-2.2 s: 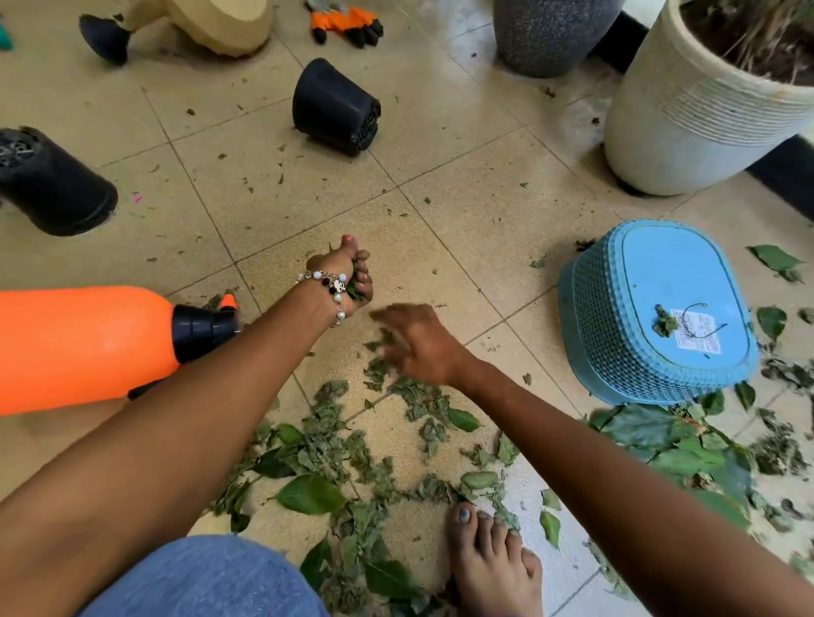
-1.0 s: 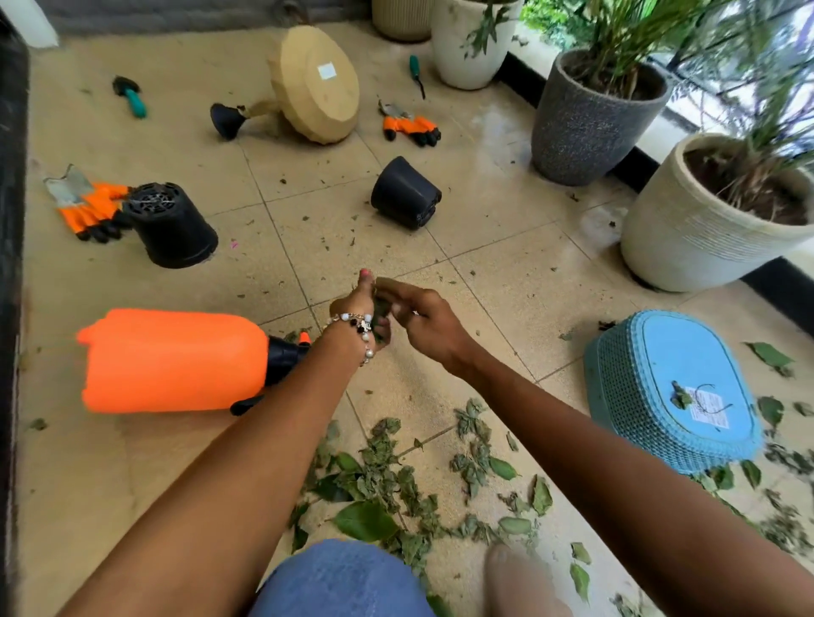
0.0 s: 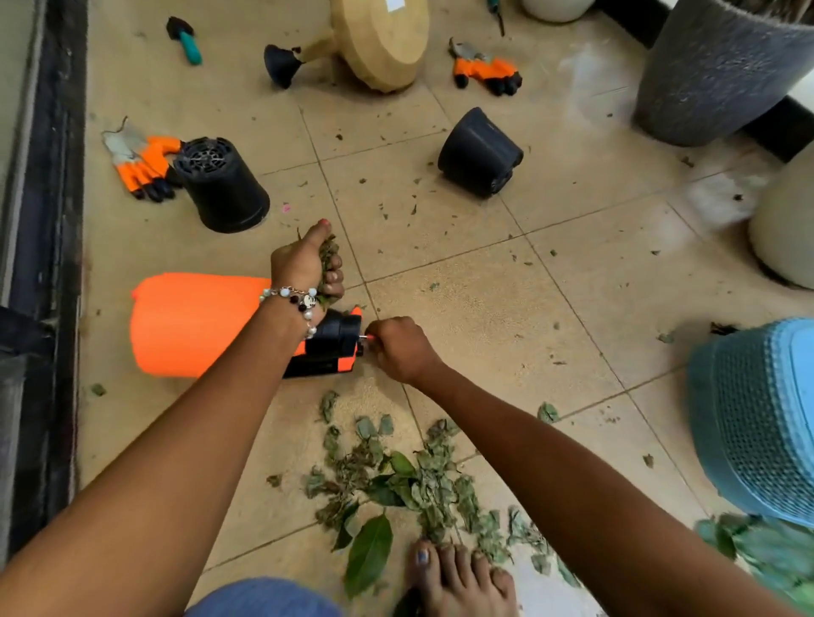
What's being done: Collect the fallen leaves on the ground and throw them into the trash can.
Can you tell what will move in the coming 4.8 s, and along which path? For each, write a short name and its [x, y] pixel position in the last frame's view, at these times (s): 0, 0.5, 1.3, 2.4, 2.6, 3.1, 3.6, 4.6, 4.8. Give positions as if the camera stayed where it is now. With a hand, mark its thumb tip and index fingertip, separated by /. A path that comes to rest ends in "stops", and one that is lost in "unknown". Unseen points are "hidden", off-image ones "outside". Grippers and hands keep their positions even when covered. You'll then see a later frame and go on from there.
orange pump sprayer: [229, 324] [329, 251] [284, 256] stops
bunch of fallen leaves: [327, 265] [284, 252] [279, 333] [368, 320] [375, 333] [383, 349] [432, 358] [541, 363] [609, 353]
left hand: [332, 224]/[331, 248] [272, 203]/[286, 229] [281, 297]/[293, 306] [309, 274]/[382, 300] [254, 310]/[259, 317] [199, 362]/[199, 362] [341, 404]/[358, 380] [522, 330]/[512, 317] [602, 332]/[591, 321]
right hand: [371, 341]/[374, 342] [424, 285]/[442, 266] [355, 342]/[336, 333] [364, 304]/[364, 305] [364, 319]/[365, 317] [363, 331]/[365, 333] [416, 341]/[417, 343] [538, 345]/[535, 332] [605, 335]/[609, 323]

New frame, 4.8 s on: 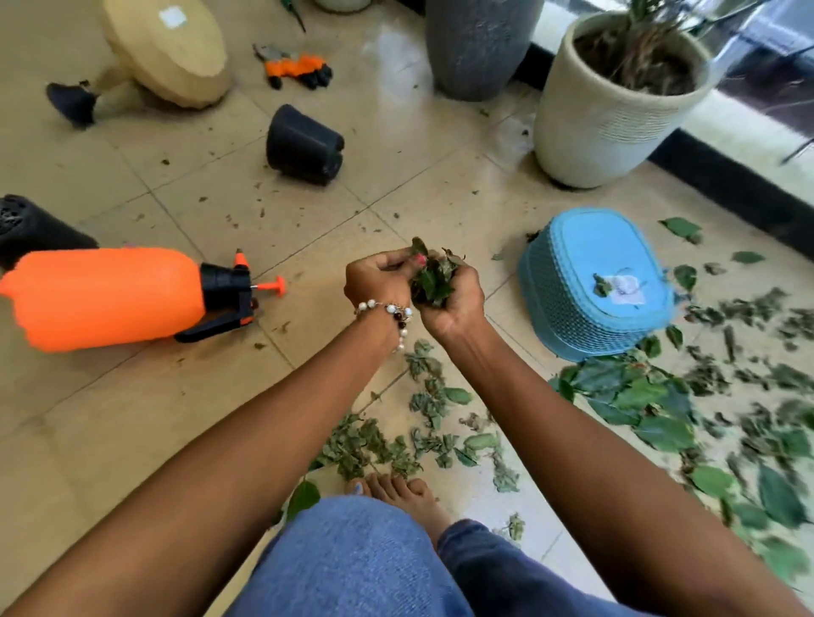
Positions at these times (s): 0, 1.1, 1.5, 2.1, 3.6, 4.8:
bunch of fallen leaves: [432, 277] [468, 293] [478, 281] outside hidden hidden
left hand: [421, 262]/[413, 257] [455, 277]/[455, 268] [441, 255]/[484, 271] outside unknown
right hand: [423, 264]/[427, 255] [454, 272]/[459, 275] [458, 267]/[460, 270] outside unknown

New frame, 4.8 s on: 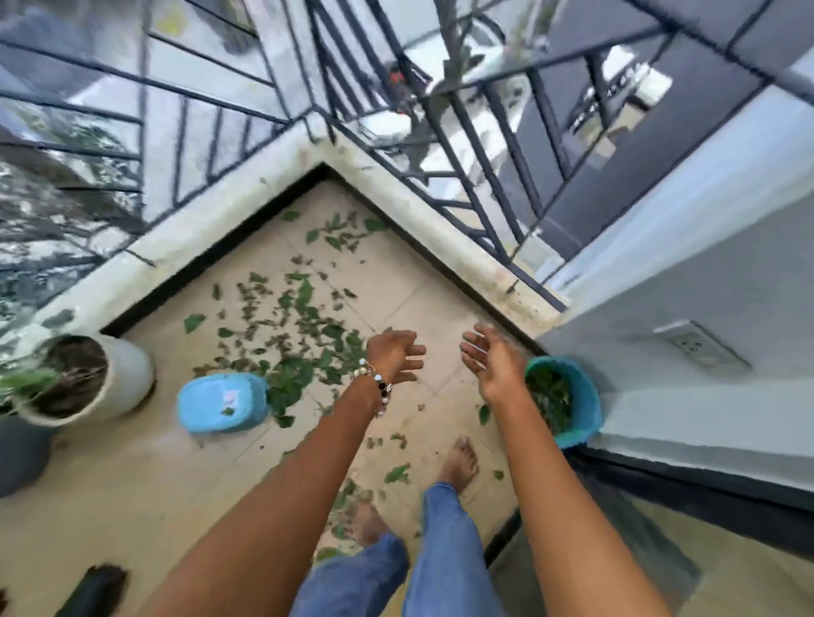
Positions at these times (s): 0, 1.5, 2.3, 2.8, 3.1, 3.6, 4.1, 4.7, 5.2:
bunch of fallen leaves: hidden hidden hidden hidden hidden [271, 461] [273, 437] stops
left hand: [416, 337]/[420, 339] outside [68, 456]/[77, 461] [239, 454]/[242, 457] [274, 442]/[277, 448] [287, 445]/[287, 466] [283, 424]/[274, 434] [283, 409]/[280, 426] [282, 415]/[280, 433]
right hand: [482, 328]/[474, 329] outside [145, 534]/[129, 527] [241, 497]/[270, 478] [257, 491]/[271, 477] [276, 459]/[274, 455] [283, 460]/[296, 450] [296, 439]/[311, 427] [290, 452]/[295, 446]

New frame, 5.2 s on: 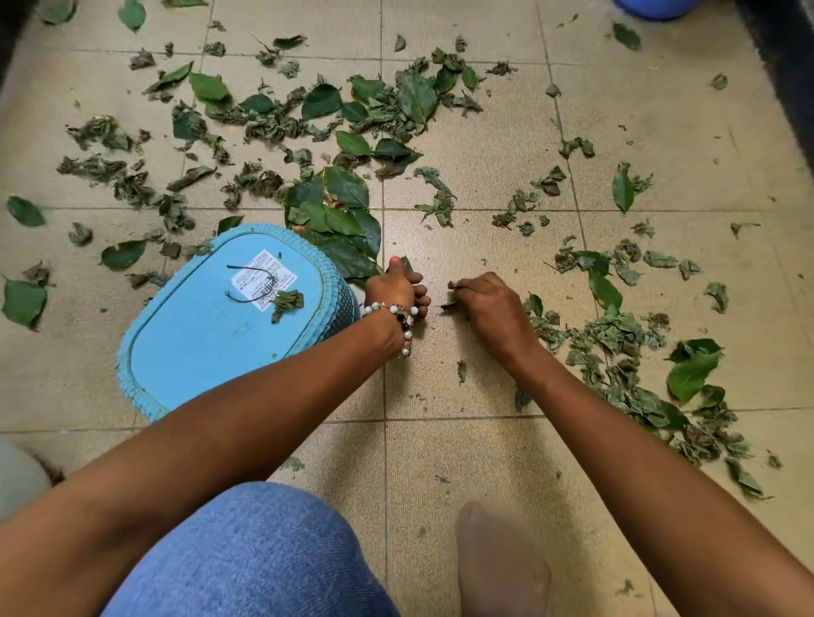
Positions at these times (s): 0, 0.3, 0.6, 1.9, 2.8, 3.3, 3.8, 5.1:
bunch of fallen leaves: [415, 295] [426, 313] [425, 297] [417, 272] [413, 309] [449, 326] [429, 307] [463, 327]
left hand: [392, 258]/[420, 280] [411, 262]/[443, 297] [415, 251]/[431, 274] [409, 225]/[438, 252] [406, 269]/[415, 291] [448, 274]/[464, 297] [433, 266]/[433, 290] [465, 284]/[480, 311]
right hand: [464, 305]/[458, 291] [468, 283]/[467, 269] [444, 318]/[411, 304] [429, 250]/[420, 235] [440, 346]/[434, 331] [453, 320]/[449, 299] [457, 369]/[448, 329] [536, 340]/[512, 300]

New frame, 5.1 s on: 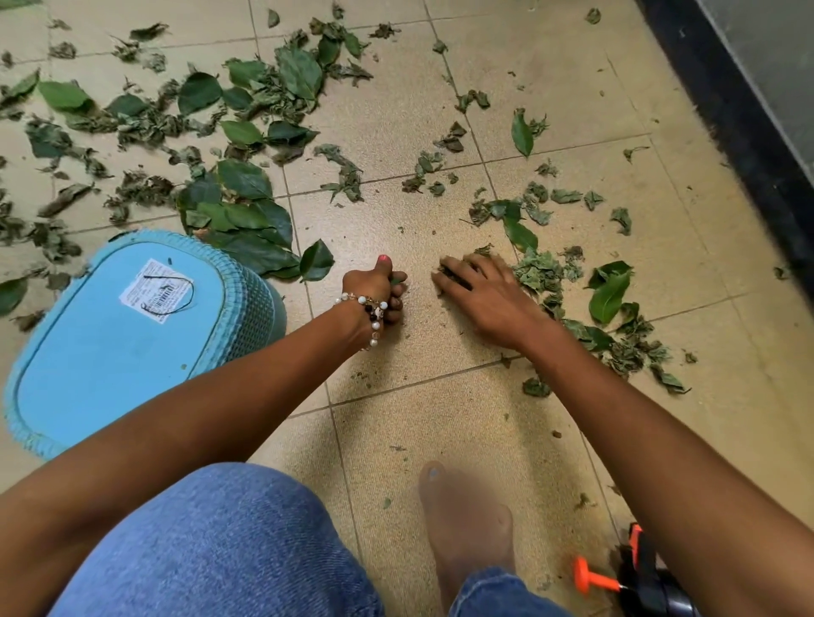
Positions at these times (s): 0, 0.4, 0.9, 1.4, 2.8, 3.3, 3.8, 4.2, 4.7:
bunch of fallen leaves: [393, 298] [425, 305] [462, 325] [460, 307] [477, 319] [464, 313] [443, 307] [459, 315] [424, 292]
left hand: [386, 256]/[405, 278] [420, 265]/[439, 292] [468, 256]/[500, 301] [465, 264]/[468, 297] [488, 273]/[496, 297] [473, 277]/[470, 294] [451, 272]/[446, 292] [473, 283]/[477, 302] [436, 263]/[435, 275]
right hand: [465, 295]/[435, 262] [488, 314]/[483, 299] [471, 311]/[457, 290] [519, 334]/[565, 296] [489, 330]/[476, 296] [512, 381]/[532, 338] [505, 350]/[486, 324] [497, 300]/[500, 283] [465, 321]/[459, 275]

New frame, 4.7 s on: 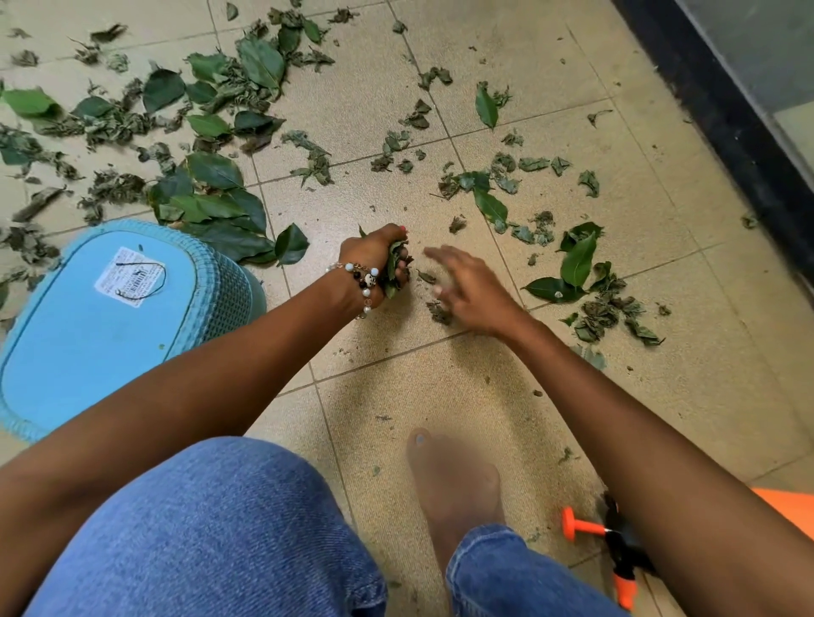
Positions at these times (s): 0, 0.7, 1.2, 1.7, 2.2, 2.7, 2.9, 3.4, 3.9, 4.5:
bunch of fallen leaves: [396, 265] [425, 283] [437, 294] [469, 295] [471, 295] [439, 280] [440, 276] [424, 279] [415, 274] [444, 267]
left hand: [405, 234]/[404, 246] [436, 253]/[434, 264] [450, 268]/[446, 279] [481, 263]/[473, 275] [487, 259]/[474, 272] [451, 247]/[444, 258] [451, 243]/[443, 255] [430, 237]/[420, 251] [424, 237]/[416, 250] [459, 216]/[456, 251]
right hand: [439, 290]/[430, 245] [479, 336]/[465, 295] [472, 293]/[472, 279] [496, 292]/[492, 256] [560, 319]/[629, 307] [512, 262]/[564, 228] [514, 265]/[535, 257] [432, 310]/[438, 264] [482, 253]/[483, 250] [451, 266]/[450, 277]

